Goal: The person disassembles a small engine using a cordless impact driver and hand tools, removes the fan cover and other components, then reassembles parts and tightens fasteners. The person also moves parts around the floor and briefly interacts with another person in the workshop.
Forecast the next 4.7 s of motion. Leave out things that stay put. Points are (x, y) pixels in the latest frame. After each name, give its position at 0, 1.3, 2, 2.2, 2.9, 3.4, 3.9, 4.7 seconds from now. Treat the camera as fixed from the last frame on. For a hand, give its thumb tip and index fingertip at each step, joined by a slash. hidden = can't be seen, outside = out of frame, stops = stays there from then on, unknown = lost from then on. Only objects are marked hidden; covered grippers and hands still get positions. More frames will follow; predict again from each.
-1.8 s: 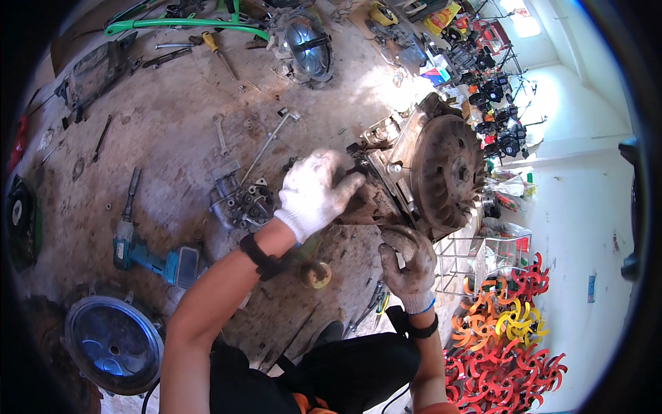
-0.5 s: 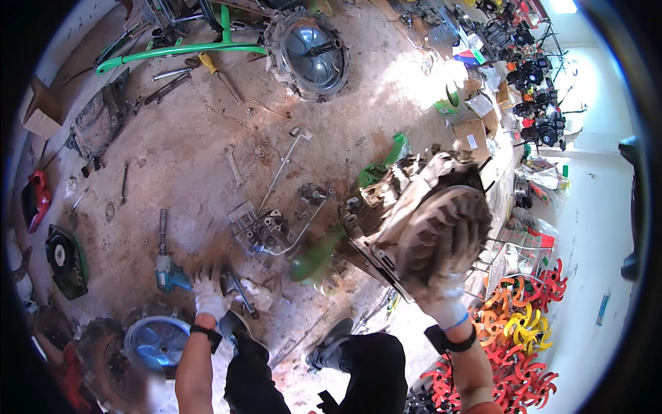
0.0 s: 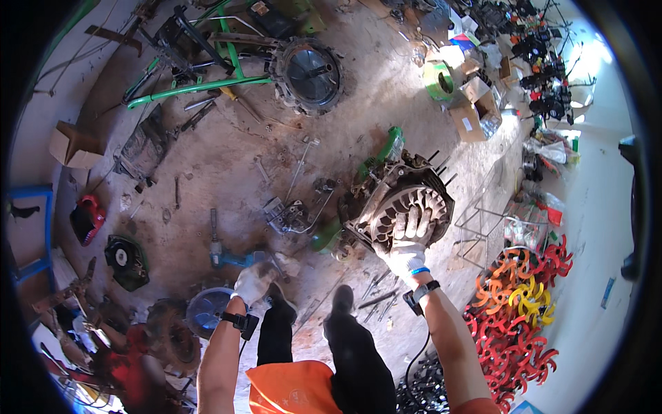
engine with flywheel on green tiller gearbox frame: (393, 207) (388, 226) (381, 216) (392, 207) (396, 201) (398, 206) stops
left hand: (274, 271)/(269, 266) (256, 113)/(252, 114) (326, 122)/(328, 122) (397, 149)/(408, 132) (419, 178)/(433, 160) (417, 175)/(435, 166) (291, 181)/(299, 172) (288, 208)/(303, 203)
right hand: (374, 246)/(399, 210) (372, 244)/(402, 238) (367, 202)/(385, 218) (383, 178)/(411, 210) (246, 177)/(248, 179) (240, 167)/(245, 172) (274, 186)/(279, 190) (236, 267)/(241, 272)

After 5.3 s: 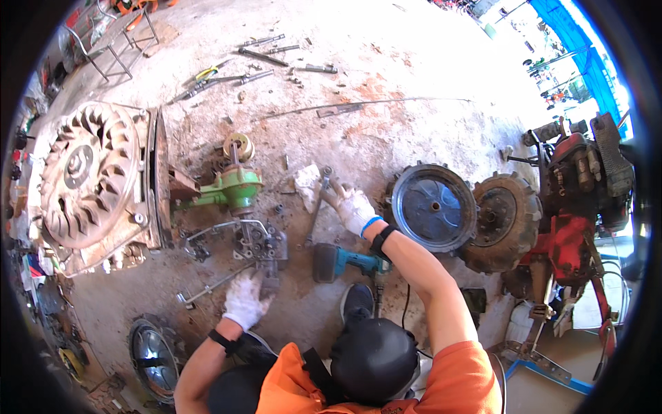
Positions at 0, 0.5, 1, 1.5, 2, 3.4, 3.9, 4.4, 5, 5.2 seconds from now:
engine with flywheel on green tiller gearbox frame: (114, 184) (114, 184) (114, 184) (114, 184) (114, 184) (114, 184) (114, 187) (157, 201) (140, 216) (152, 228)
dark metal lugged wheel: (434, 207) (434, 207) (434, 207) (440, 206) (453, 290) (452, 268) stops
ratchet wrench: (320, 204) (303, 249) (306, 259) (306, 259) (306, 259) (306, 259) hidden hidden hidden hidden
crumpled white rag: (307, 185) (283, 246) (304, 235) (304, 235) (304, 235) (304, 235) hidden hidden hidden hidden
left hand: (270, 297)/(262, 270) (292, 290)/(291, 270) (276, 286)/(273, 271) (244, 290)/(242, 278) (260, 261)/(260, 248) (164, 278)/(166, 272) (101, 297)/(113, 296) (86, 273)/(88, 268) (130, 259)/(140, 230) (127, 261)/(138, 237)
right hand: (338, 207)/(323, 192) (317, 238)/(312, 233) (434, 264)/(425, 269) (458, 238)/(458, 234) (474, 311)/(488, 293) (368, 222)/(364, 191) (151, 223)/(189, 187) (205, 221)/(233, 202) (192, 256)/(232, 247) (187, 257)/(240, 241)

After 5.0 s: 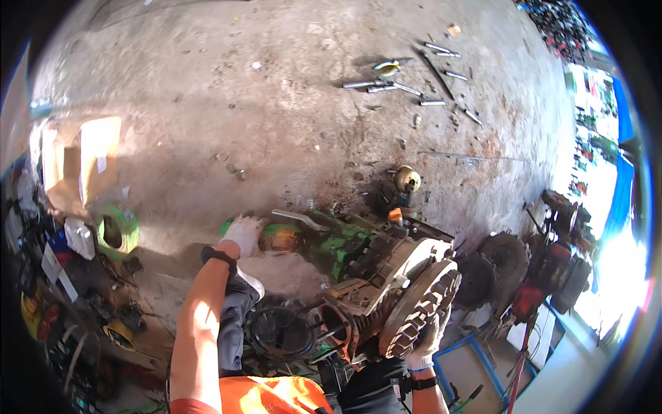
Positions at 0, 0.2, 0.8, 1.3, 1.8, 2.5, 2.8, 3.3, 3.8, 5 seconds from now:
engine with flywheel on green tiller gearbox frame: (378, 279) (374, 280) (404, 277) (449, 263) (479, 249) (488, 236) (496, 241) (507, 249) (509, 246) (537, 261)
left hand: (260, 254)/(266, 220) (255, 256)/(261, 225) (274, 291)/(264, 252) (339, 331)/(326, 282) (405, 327)/(423, 272) (468, 322)/(476, 275) (493, 310)/(498, 271) (524, 284)/(520, 260) (543, 268)/(532, 248) (344, 407)/(337, 400)
right hand: (432, 313)/(438, 301) (426, 312)/(441, 298) (464, 285)/(461, 270) (488, 286)/(485, 271) (487, 280)/(494, 274) (476, 286)/(485, 273) (500, 324)/(494, 294) (533, 289)/(530, 267) (542, 277)/(538, 259) (533, 259)/(544, 242)

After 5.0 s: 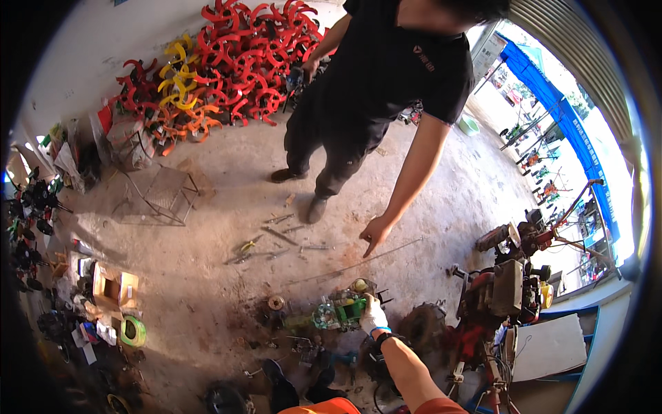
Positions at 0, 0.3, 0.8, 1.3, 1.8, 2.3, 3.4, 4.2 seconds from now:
left hand: outside outside outside outside (285, 411)/(282, 404) (306, 338)/(293, 337) outside (224, 413)/(224, 409)
right hand: (365, 311)/(365, 295) (365, 313)/(365, 297) (357, 319)/(358, 298) (356, 321)/(359, 299) (367, 316)/(373, 302) (388, 308)/(389, 295) (367, 313)/(370, 297) (380, 397)/(383, 389)

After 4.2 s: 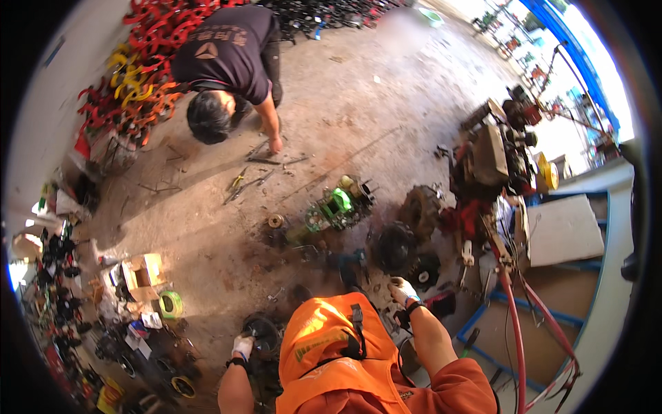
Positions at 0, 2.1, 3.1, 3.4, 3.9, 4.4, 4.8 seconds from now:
left hand: (252, 337)/(253, 334) (258, 342)/(262, 345) (266, 352)/(260, 347) (260, 340)/(257, 344) (284, 363)/(278, 358) (303, 384)/(306, 383) (314, 375)/(312, 376)
right hand: (386, 285)/(389, 277) (407, 317)/(412, 308) (398, 296)/(405, 289) (399, 301)/(408, 291) (405, 287)/(408, 282) (390, 259)/(390, 258) (360, 212)/(360, 195)

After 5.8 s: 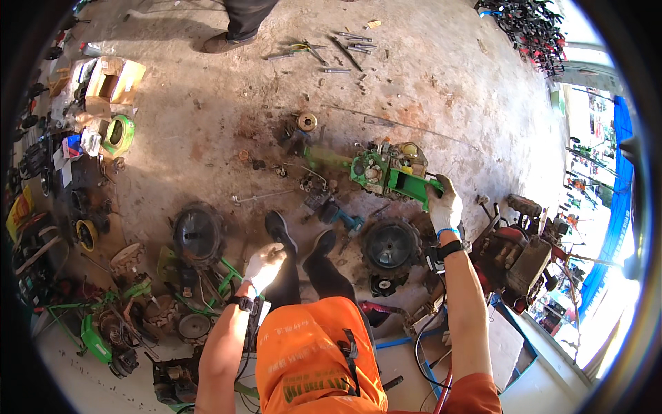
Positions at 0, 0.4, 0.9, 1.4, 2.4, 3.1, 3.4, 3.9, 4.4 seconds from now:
left hand: (280, 255)/(281, 250) (260, 265)/(260, 266) (303, 246)/(302, 248) (289, 236)/(288, 238) (301, 228)/(300, 232) (269, 271)/(267, 269) (277, 286)/(275, 284) (269, 307)/(267, 305) (274, 327)/(273, 324)
right hand: (429, 185)/(438, 175) (429, 183)/(435, 177) (433, 182)/(435, 176) (442, 203)/(446, 194) (452, 173)/(456, 164) (437, 161)/(438, 156) (431, 173)/(431, 167) (425, 175)/(434, 157) (420, 182)/(433, 163)

